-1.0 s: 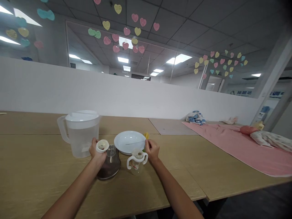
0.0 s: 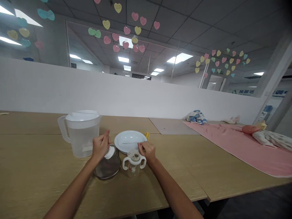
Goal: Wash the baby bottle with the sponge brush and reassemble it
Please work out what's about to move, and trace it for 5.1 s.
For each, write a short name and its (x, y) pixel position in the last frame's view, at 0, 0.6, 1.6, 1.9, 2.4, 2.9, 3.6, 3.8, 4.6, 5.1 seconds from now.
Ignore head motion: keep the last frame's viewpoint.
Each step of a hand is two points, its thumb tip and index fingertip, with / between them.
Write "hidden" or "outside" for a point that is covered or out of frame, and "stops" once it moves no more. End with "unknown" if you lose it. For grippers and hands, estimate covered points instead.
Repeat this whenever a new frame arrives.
white bottle collar ring: (109, 152) (127, 146) (125, 141) hidden hidden hidden (123, 137) (126, 138) (129, 140) (129, 140)
left hand: (109, 132)/(109, 145) (131, 126)/(129, 138) (119, 138)/(120, 142) (121, 140)/(121, 142) (121, 140)/(121, 143) (123, 141)/(122, 146) (123, 141)/(123, 131) (125, 144)/(125, 132) (129, 146)/(130, 137) (126, 140)/(128, 137)
right hand: (139, 144)/(140, 148) (133, 147)/(135, 137) (137, 140)/(135, 139) (126, 148)/(125, 138) (129, 147)/(128, 140) (132, 147)/(126, 144) (128, 140)/(125, 134) (132, 140)/(130, 135) (131, 139)/(132, 135) (131, 139)/(127, 135)

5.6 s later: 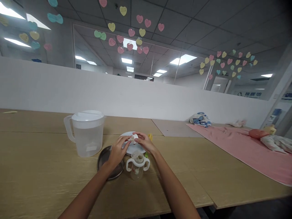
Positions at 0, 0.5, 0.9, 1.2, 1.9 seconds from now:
white bottle collar ring: (135, 138) (133, 139) (136, 136) (136, 137) (142, 128)
clear silicone nipple: (132, 139) (130, 140) (133, 139) (132, 139) (138, 129)
right hand: (135, 140)/(133, 134) (133, 144)/(131, 134) (134, 141)/(133, 132) (135, 141)/(133, 133) (141, 132)/(141, 126)

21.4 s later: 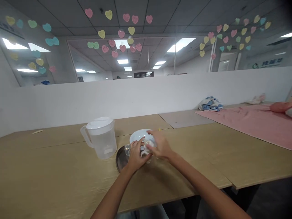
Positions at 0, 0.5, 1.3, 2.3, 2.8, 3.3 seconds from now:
white bottle collar ring: (149, 145) (151, 136) (155, 139) (154, 134) stops
clear silicone nipple: (147, 142) (153, 131) (153, 138) (158, 134) stops
left hand: (150, 153)/(144, 138) (150, 154)/(148, 141) (152, 153)/(150, 147) stops
right hand: (146, 148)/(145, 135) (152, 133)/(153, 129) (151, 139)/(153, 136) (155, 135)/(156, 134) stops

